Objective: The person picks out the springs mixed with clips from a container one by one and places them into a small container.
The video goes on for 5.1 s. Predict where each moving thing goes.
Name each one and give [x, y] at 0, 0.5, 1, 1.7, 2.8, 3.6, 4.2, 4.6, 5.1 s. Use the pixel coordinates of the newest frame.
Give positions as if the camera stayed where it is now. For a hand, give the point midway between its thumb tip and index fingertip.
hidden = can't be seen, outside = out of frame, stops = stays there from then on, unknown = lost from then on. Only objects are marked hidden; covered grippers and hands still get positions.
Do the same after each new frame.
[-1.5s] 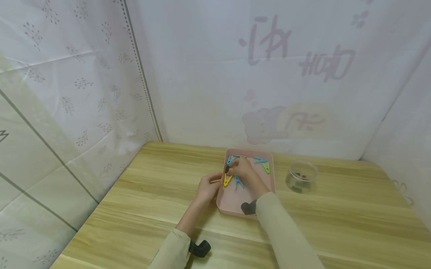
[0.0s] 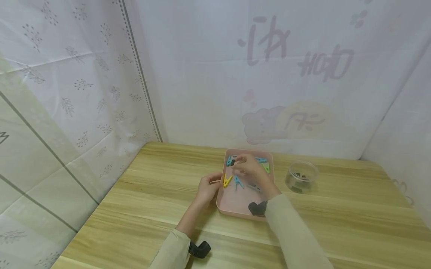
small black spring: [232, 163] [234, 161] [235, 162] [238, 161] [245, 160] [251, 161] [255, 163] [257, 165] [261, 165]
right hand: [241, 164] [242, 163] [244, 164] [246, 162] [254, 161] [259, 163] [263, 165] [265, 167] [269, 166]

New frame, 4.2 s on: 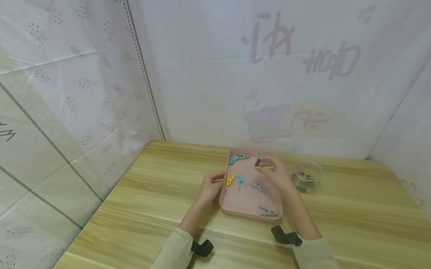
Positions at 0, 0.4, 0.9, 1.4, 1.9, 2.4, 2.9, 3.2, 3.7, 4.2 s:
small black spring: [258, 162] [260, 164] [264, 164] [269, 163] [277, 162] [284, 165] [296, 168] [302, 167] [308, 166] [311, 168]
right hand: [266, 164] [269, 166] [272, 165] [277, 164] [286, 164] [293, 166] [306, 169] [310, 168] [318, 167] [321, 169]

